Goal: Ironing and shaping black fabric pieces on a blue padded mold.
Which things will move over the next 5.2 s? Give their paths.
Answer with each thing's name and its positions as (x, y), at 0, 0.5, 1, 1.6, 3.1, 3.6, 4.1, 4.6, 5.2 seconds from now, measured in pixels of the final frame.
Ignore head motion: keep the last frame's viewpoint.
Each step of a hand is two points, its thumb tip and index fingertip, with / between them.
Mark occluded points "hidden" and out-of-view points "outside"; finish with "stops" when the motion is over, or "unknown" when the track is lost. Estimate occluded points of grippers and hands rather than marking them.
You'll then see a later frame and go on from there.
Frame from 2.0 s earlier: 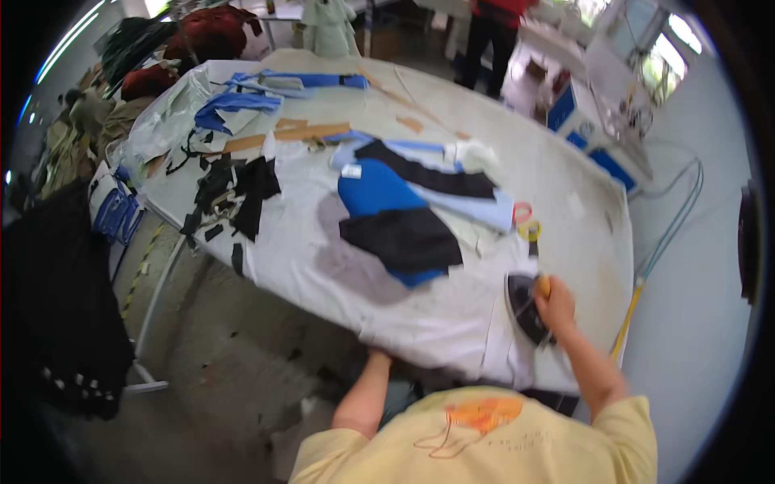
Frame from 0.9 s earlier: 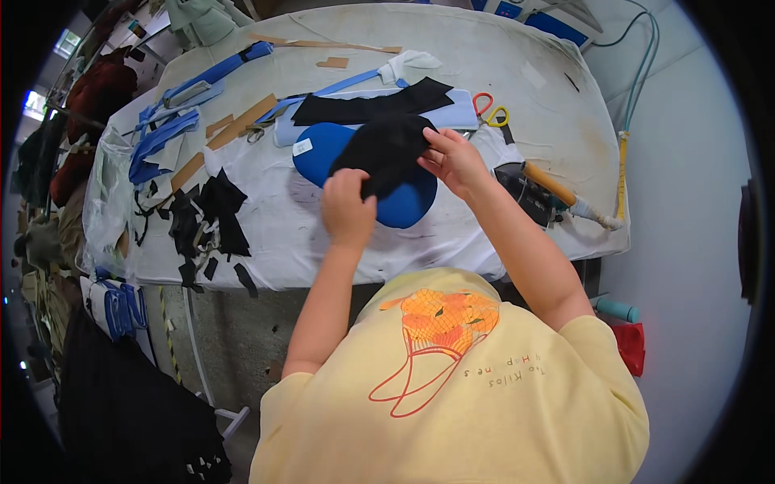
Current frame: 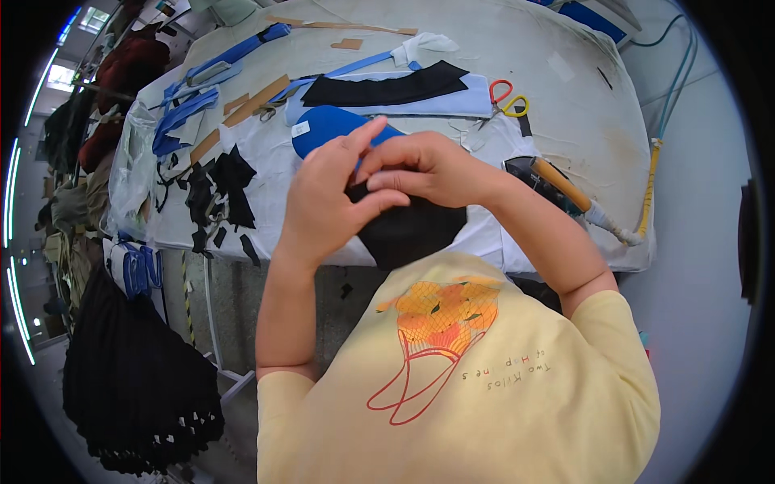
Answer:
black fabric collar piece: (409, 227) (423, 221) (406, 202) (410, 191) (417, 194) (423, 193) (376, 209) (410, 197) (406, 226)
steam iron with wooden handle: (549, 194) (549, 194) (549, 194) (549, 194) (537, 190) (512, 180) (418, 182) (490, 191) (516, 181)
left hand: (400, 196)/(385, 125) (381, 231)/(378, 231) (357, 204)/(351, 205) (415, 218)/(415, 181) (398, 232)/(409, 198) (409, 212)/(410, 178) (344, 212)/(355, 173) (355, 188)/(357, 172) (382, 213)/(393, 190)
right hand: (374, 189)/(365, 183) (434, 202)/(441, 192) (404, 158)/(414, 145) (416, 181)/(408, 152) (543, 188)/(551, 167) (529, 180)/(526, 160) (433, 201)/(420, 194) (507, 192)/(498, 172) (398, 187)/(393, 189)

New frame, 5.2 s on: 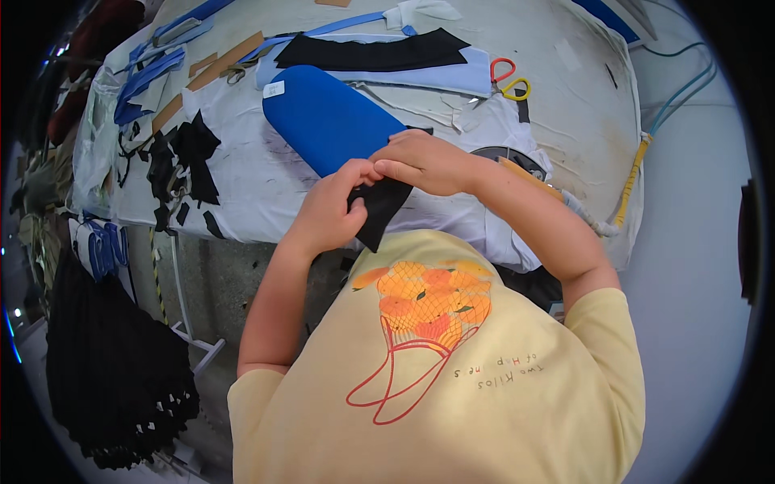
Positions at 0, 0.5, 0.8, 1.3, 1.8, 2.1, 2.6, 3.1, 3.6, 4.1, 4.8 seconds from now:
black fabric collar piece: (383, 203) (378, 196) (369, 184) (352, 169) (382, 153) (390, 146) (403, 147) (389, 156) (395, 147) (391, 165) (365, 172)
steam iron with wooden handle: (518, 175) (518, 175) (518, 175) (518, 175) (518, 175) (518, 175) (518, 175) (518, 175) (518, 175) (504, 181) (448, 179)
left hand: (360, 200)/(374, 175) (355, 201)/(348, 191) (331, 182)/(327, 179) (399, 199)/(406, 161) (393, 192)/(408, 166) (389, 185)/(400, 149) (394, 178)/(409, 140) (374, 183)/(382, 140) (375, 183)/(387, 168) (375, 164)/(391, 153) (301, 157)/(310, 133)
right hand: (381, 171)/(374, 171) (414, 188)/(417, 174) (405, 148)/(417, 135) (406, 107)/(408, 92) (408, 148)/(414, 142) (402, 130)/(406, 127) (418, 145)/(422, 154) (402, 210)/(397, 166) (424, 174)/(425, 142) (511, 191)/(519, 179) (469, 180)/(465, 163)

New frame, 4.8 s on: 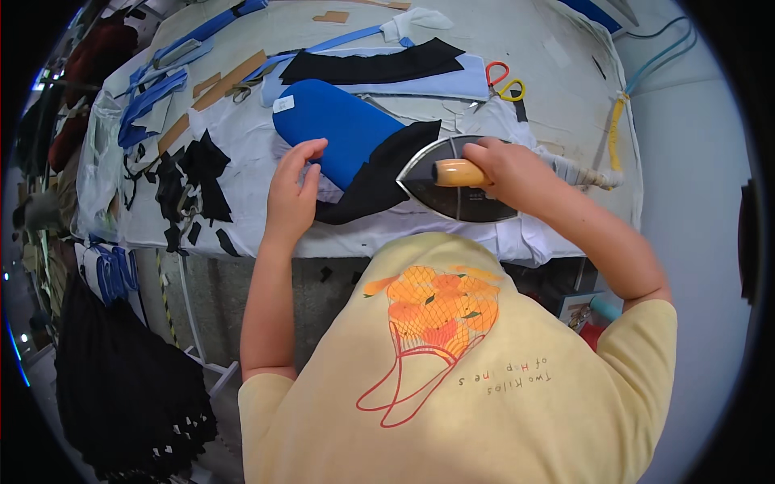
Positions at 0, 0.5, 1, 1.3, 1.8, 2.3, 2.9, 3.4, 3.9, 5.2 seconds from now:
black fabric collar piece: (379, 178) (391, 168) (403, 203) (378, 220) (298, 289) (337, 273) (396, 270) (361, 274) (321, 255) (382, 158)
steam iron with wooden handle: (460, 177) (505, 176) (517, 180) stops
blue padded pressing mold: (341, 132) (341, 132) (341, 132) (341, 132) (341, 132) (365, 143) (356, 142) stops
left hand: (316, 167)/(324, 143) (367, 182)/(352, 171) (381, 225)/(371, 220) (377, 302)/(372, 267) (198, 279)/(238, 247) (300, 255)/(314, 236) (367, 238)/(351, 225) (354, 248)/(319, 217) (314, 229)/(297, 218) (370, 163)/(380, 147)
right hand: (478, 178)/(473, 161) (503, 161)/(515, 143) (424, 144)/(425, 159) (394, 178)/(394, 169) (411, 151)/(431, 118) (444, 150)/(452, 129) (411, 246)/(412, 231) (393, 249)/(400, 233) (349, 252)/(352, 232) (411, 179)/(393, 160)

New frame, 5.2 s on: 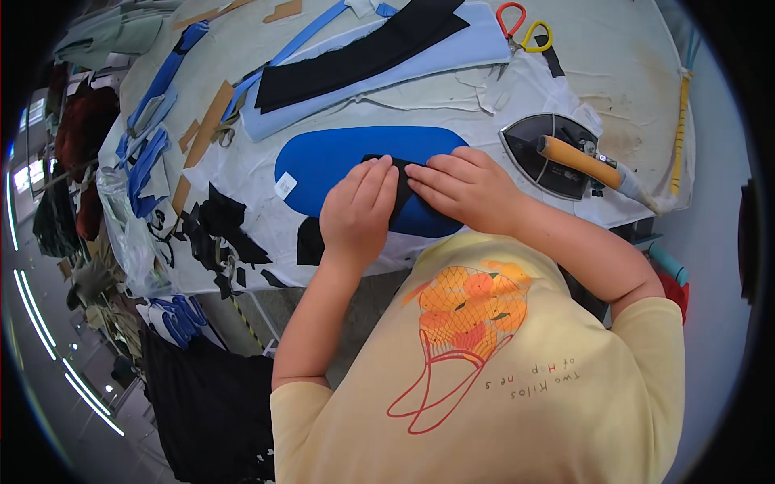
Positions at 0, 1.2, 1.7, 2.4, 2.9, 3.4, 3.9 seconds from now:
black fabric collar piece: (400, 191) (370, 202) (367, 202) (367, 209) (340, 239) (401, 182) (405, 183)
left hand: (389, 193)/(396, 170) (359, 247)/(344, 243) (364, 228)/(343, 226) (338, 260)/(328, 241) (394, 187)/(394, 165) (382, 191)/(389, 165) (382, 197)/(395, 164)
right hand: (441, 195)/(415, 181) (408, 214)/(388, 165) (412, 210)/(386, 159) (413, 215)/(385, 160) (412, 222)/(387, 163) (447, 224)/(428, 171) (447, 219)/(432, 174)

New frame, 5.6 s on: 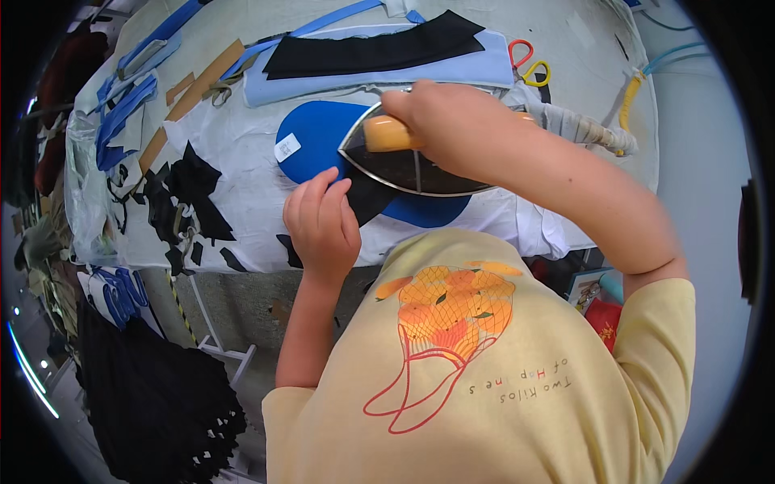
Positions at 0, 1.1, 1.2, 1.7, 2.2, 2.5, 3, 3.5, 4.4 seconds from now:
black fabric collar piece: (364, 196) (370, 177) (367, 184) (342, 165) (399, 142) (386, 142) (379, 144) (383, 141) (382, 149)
steam iron with wooden handle: (414, 148) (556, 173) stops
left hand: (340, 197)/(344, 180) (353, 218)/(348, 205) (349, 217)/(341, 206) (302, 213)/(307, 207) (423, 174)/(417, 158) (389, 171)/(383, 162) (418, 170)/(417, 158) (410, 165)/(412, 157) (398, 202)/(409, 165)
right hand: (425, 133)/(409, 118) (417, 180)/(409, 163) (417, 177)/(412, 163) (431, 155)/(412, 144) (450, 145)/(440, 136) (460, 142)/(452, 132) (455, 154)/(446, 140) (436, 161)/(434, 150) (448, 179)/(427, 151)

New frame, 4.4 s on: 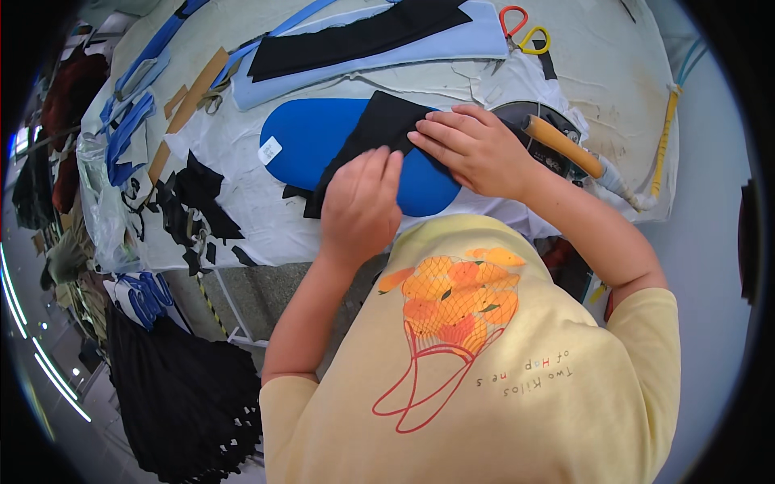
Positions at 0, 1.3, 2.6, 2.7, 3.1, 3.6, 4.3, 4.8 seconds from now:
black fabric collar piece: (368, 138) (380, 125) (334, 169) (336, 173) (366, 149) (362, 149) (396, 178) (373, 160)
steam iron with wooden handle: (549, 143) (532, 140) (383, 171) (399, 170) (534, 147) (548, 163) stops
left hand: (390, 191)/(396, 153) (397, 199)/(402, 146) (316, 215)/(323, 184) (303, 221)/(310, 190) (363, 207)/(363, 190) (336, 191)/(335, 187) (326, 197)/(320, 190) (328, 187)/(316, 181)
right hand: (442, 163)/(415, 136) (540, 150)/(550, 126) (418, 180)/(401, 170) (437, 167)/(417, 155) (555, 148)/(561, 125) (407, 171)/(396, 145) (458, 139)/(459, 130) (456, 125)/(452, 115)

